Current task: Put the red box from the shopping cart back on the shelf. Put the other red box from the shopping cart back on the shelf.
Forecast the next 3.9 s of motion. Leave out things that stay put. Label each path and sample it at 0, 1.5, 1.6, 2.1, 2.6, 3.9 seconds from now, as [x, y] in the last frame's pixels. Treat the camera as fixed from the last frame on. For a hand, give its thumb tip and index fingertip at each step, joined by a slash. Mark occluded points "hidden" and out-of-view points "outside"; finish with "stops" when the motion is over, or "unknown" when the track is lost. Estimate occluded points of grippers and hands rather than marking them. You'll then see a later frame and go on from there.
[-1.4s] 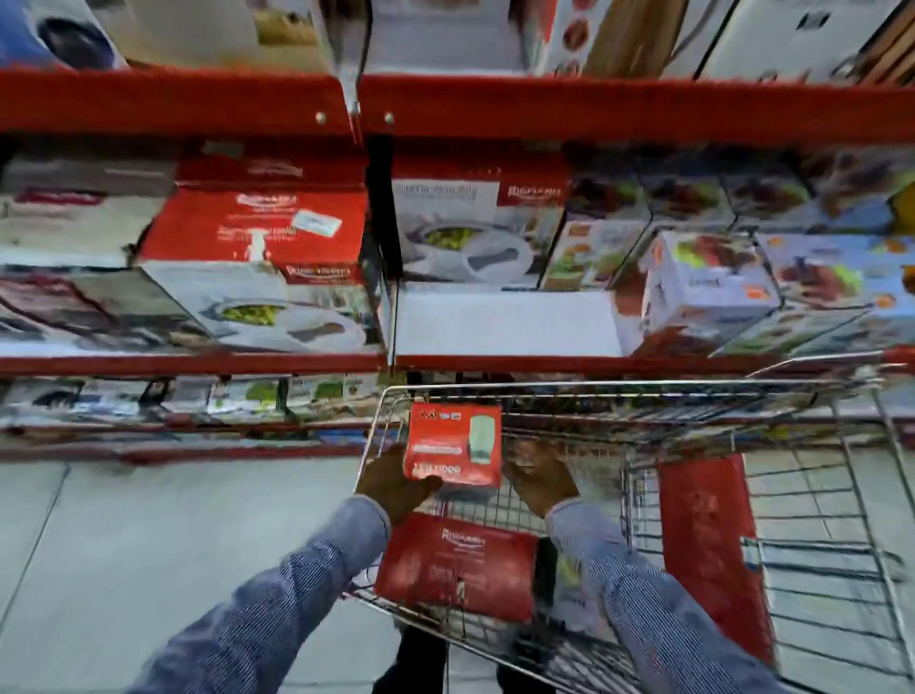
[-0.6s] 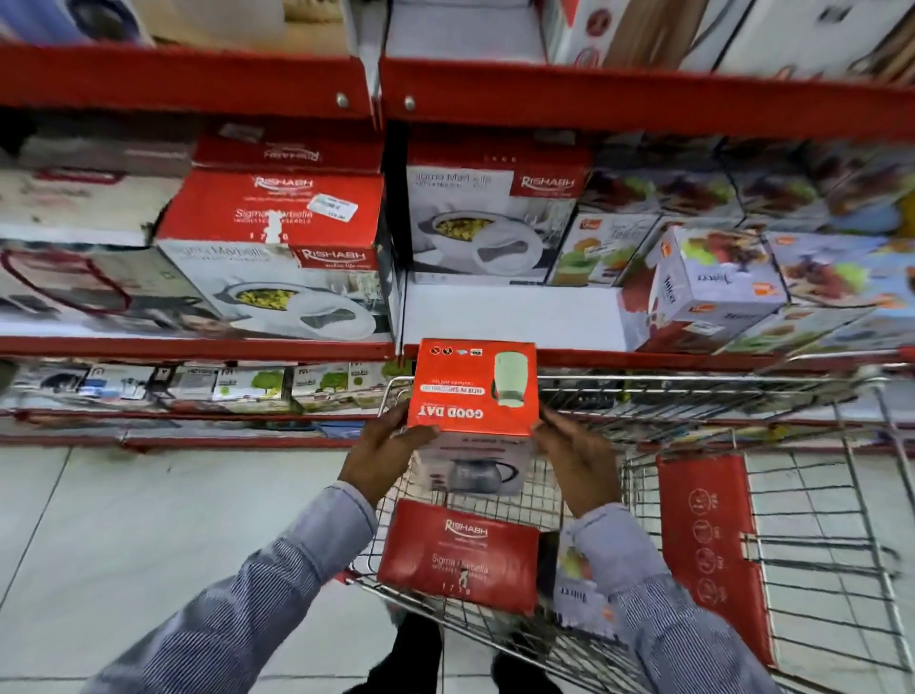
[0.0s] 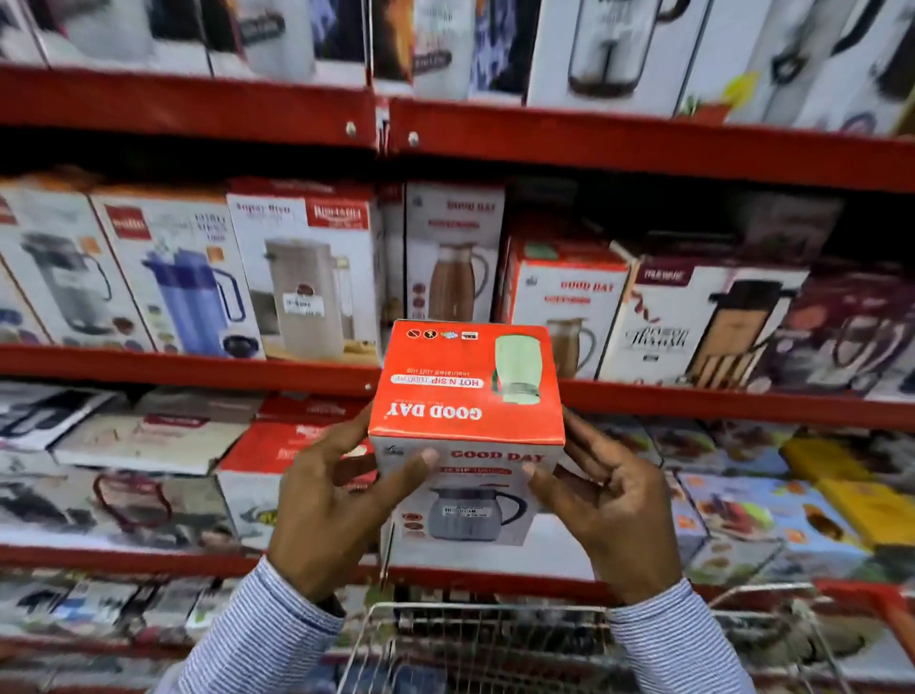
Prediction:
red and white Good Day jug box: [466, 429] [447, 273] stops
left hand: [428, 463]/[414, 413] [405, 231]/[403, 238] [412, 216]/[402, 215] [439, 234]/[401, 188] [458, 487]/[454, 408] outside
right hand: [531, 479]/[550, 406] [503, 246]/[509, 235] [503, 231]/[516, 221] [495, 243]/[510, 212] [512, 443]/[539, 375] outside

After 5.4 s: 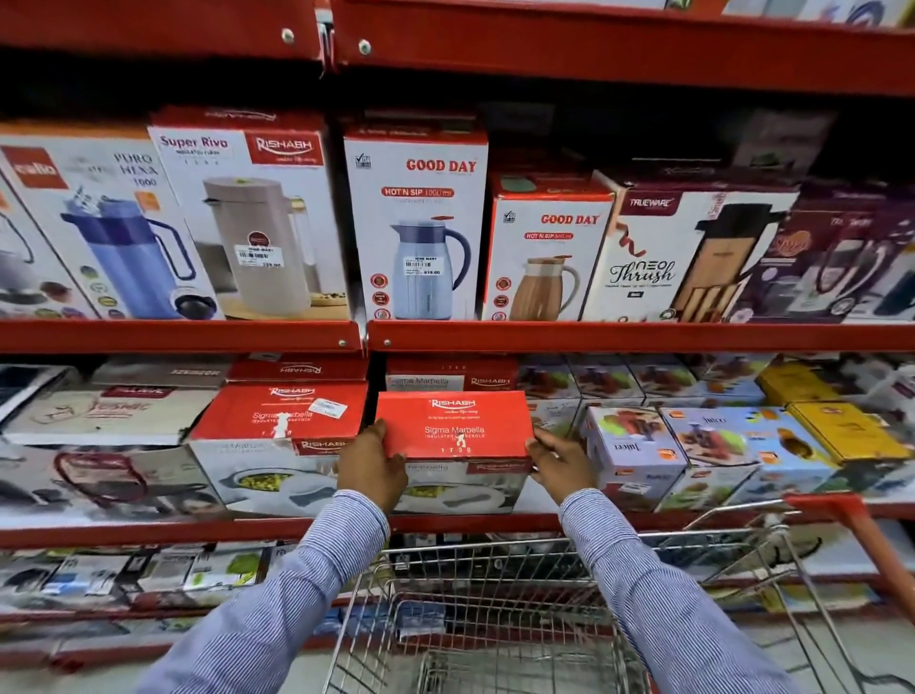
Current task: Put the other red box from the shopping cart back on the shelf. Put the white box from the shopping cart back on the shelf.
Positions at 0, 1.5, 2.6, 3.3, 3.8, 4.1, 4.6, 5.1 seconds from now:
white juicer box: hidden outside [603, 572] [598, 452] [584, 454] [584, 451] [582, 440] [573, 441]
left hand: [399, 456]/[385, 429] outside/[531, 693] [578, 587]/[556, 567] [572, 485]/[550, 437] [553, 480]/[548, 440] [551, 467]/[553, 443] [550, 467]/[553, 445] [546, 477]/[553, 476]
right hand: [527, 442]/[521, 427] outside [648, 580]/[638, 560] [641, 458]/[628, 430] [617, 466]/[610, 436] [617, 462]/[606, 430] [616, 461]/[608, 424] [593, 481]/[594, 445]

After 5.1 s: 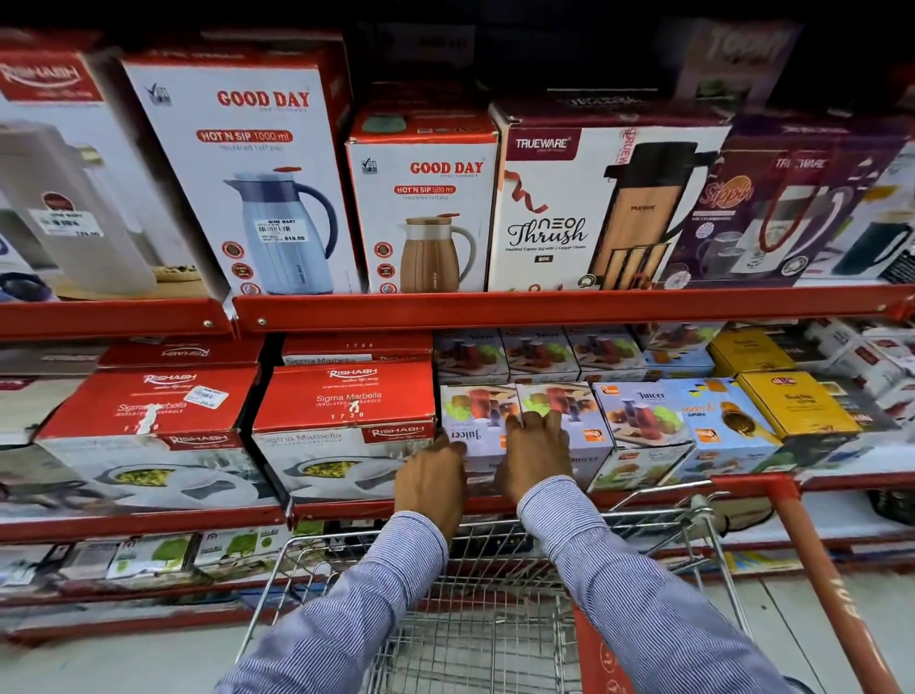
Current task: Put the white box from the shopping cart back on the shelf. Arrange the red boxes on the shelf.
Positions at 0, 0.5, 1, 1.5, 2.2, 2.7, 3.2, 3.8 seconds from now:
red Rishabh casserole box: [346, 425] [346, 425] [346, 425] [346, 425] [346, 425] [345, 432] [330, 437] [307, 436]
left hand: [449, 466]/[459, 464] [472, 457]/[471, 406] [465, 459]/[487, 399] [467, 462]/[487, 409] [295, 492]/[271, 473] [302, 481]/[265, 452] [255, 452]/[240, 431] [257, 301]/[208, 261]
right hand: [505, 468]/[512, 427] [508, 464]/[517, 399] [516, 460]/[517, 395] [521, 466]/[513, 391] [420, 467]/[443, 419] [423, 479]/[441, 432] [421, 434]/[436, 397] [319, 310]/[355, 268]

